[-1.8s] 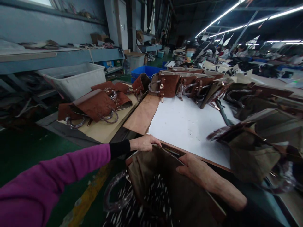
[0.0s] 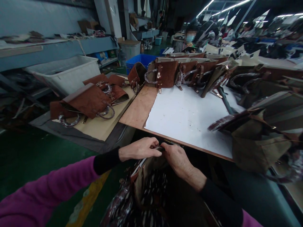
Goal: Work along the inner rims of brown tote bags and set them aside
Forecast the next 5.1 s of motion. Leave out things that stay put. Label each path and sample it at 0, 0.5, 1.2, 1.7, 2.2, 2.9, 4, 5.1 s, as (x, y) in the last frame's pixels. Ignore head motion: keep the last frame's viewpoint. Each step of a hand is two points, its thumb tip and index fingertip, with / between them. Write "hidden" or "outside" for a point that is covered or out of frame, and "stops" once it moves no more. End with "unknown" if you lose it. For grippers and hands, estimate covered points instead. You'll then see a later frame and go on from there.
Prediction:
brown tote bag with olive lining: (156, 186) (160, 174) (152, 171) (153, 173) (154, 178) (153, 178) (153, 178) (153, 173)
left hand: (159, 157)/(160, 152) (137, 150)/(143, 147) (145, 151)/(150, 143) (144, 146)/(147, 145) (142, 147)/(144, 150) (143, 156)/(146, 153) (142, 156)/(146, 156) (145, 145)/(146, 146)
right hand: (164, 151)/(161, 151) (165, 146)/(164, 150) (164, 153)/(167, 158) (165, 152)/(167, 158) (164, 153)/(166, 158) (165, 152)/(166, 156) (163, 153)/(164, 157) (165, 153)/(167, 158)

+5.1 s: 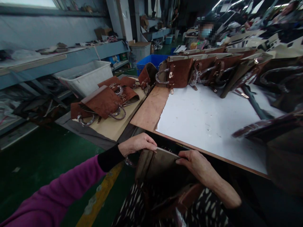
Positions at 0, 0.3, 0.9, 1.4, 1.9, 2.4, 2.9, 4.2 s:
brown tote bag with olive lining: (166, 182) (167, 183) (164, 182) (165, 183) (163, 182) (163, 184) (167, 184) (171, 194)
left hand: (157, 150)/(158, 151) (156, 150)/(157, 152) (155, 150)/(156, 152) (155, 150)/(157, 153) (153, 151)/(155, 151) (151, 152)/(153, 154) (150, 151)/(151, 153) (162, 162)/(166, 157)
right hand: (179, 161)/(181, 166) (174, 159)/(173, 161) (171, 152)/(173, 160) (163, 151)/(164, 158) (159, 151)/(159, 157) (161, 154)/(162, 162) (183, 161)/(185, 168) (166, 178)/(163, 164)

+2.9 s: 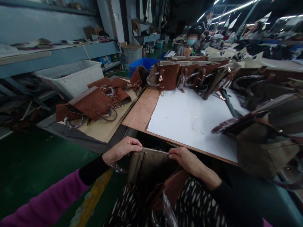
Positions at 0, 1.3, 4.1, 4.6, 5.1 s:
brown tote bag with olive lining: (156, 178) (157, 176) (125, 82) stops
brown tote bag with olive lining: (265, 142) (265, 142) (265, 142) (282, 137) (263, 137)
left hand: (141, 150)/(142, 151) (152, 158)/(155, 153) unknown
right hand: (171, 156)/(173, 163) (156, 173)/(153, 160) (205, 171)/(197, 168) (284, 142)/outside (289, 142)/(283, 134)

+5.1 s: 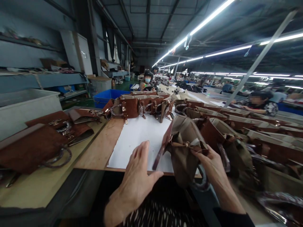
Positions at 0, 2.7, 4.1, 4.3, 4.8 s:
brown tote bag with olive lining: (187, 148) (141, 148) outside outside outside
left hand: (158, 172)/(149, 145) (123, 181)/(130, 173) outside/(112, 206) outside outside/(110, 224)

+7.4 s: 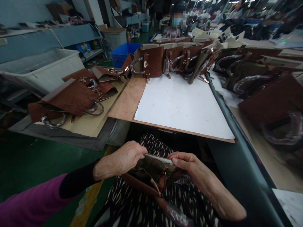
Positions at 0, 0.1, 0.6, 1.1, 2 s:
brown tote bag with olive lining: (151, 175) (151, 175) (150, 176) (153, 189) (148, 201)
left hand: (143, 156)/(143, 163) (144, 156)/(144, 162) (143, 156)/(144, 163) (137, 171)/(146, 173) (129, 189)/(149, 181)
right hand: (172, 159)/(169, 161) (176, 160)/(172, 162) (170, 161)/(163, 165) (179, 177)/(175, 168) (174, 196)/(168, 197)

